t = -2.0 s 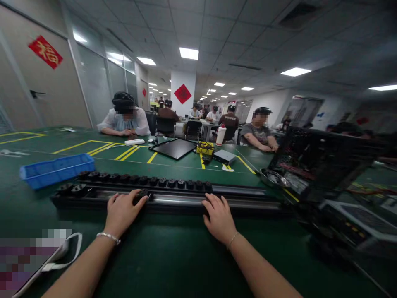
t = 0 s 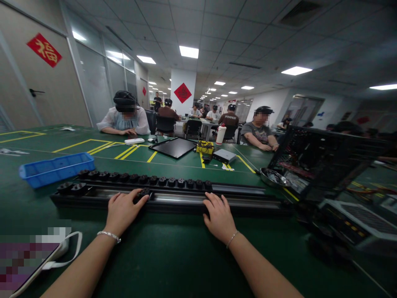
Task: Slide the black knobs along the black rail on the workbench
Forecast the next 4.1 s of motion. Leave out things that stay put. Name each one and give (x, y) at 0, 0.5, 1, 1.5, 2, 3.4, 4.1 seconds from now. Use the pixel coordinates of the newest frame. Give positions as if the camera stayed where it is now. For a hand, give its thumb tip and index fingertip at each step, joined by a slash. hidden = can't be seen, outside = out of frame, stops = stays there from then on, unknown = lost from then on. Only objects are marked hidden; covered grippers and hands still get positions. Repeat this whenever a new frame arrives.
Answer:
black knob on a sliding bracket: (145, 194) (147, 194) (147, 194) (149, 194) (152, 195) stops
left hand: (147, 196)/(141, 192) (148, 196)/(142, 192) (149, 196)/(142, 192) (151, 197)/(146, 191) (153, 197)/(148, 192) (155, 197)/(150, 192) (156, 197)/(152, 192)

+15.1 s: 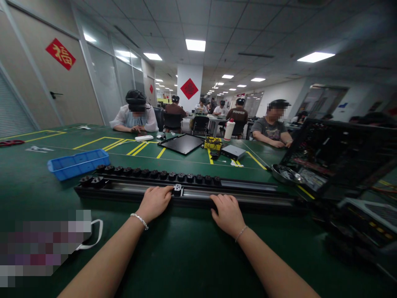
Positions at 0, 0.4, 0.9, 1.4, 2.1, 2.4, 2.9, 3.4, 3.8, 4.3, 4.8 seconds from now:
left hand: (169, 192)/(174, 188) (173, 193)/(173, 189) (175, 194)/(174, 189) (175, 193)/(175, 188) (176, 193)/(176, 188) (176, 193)/(176, 188) (176, 193)/(176, 189) (176, 193)/(177, 189) (178, 194)/(177, 188) (179, 196)/(178, 188) (180, 199)/(179, 188)

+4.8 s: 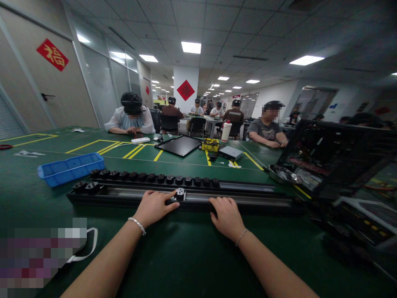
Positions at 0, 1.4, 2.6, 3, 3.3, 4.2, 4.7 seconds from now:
right hand: (213, 212)/(209, 202) (192, 214)/(187, 200) stops

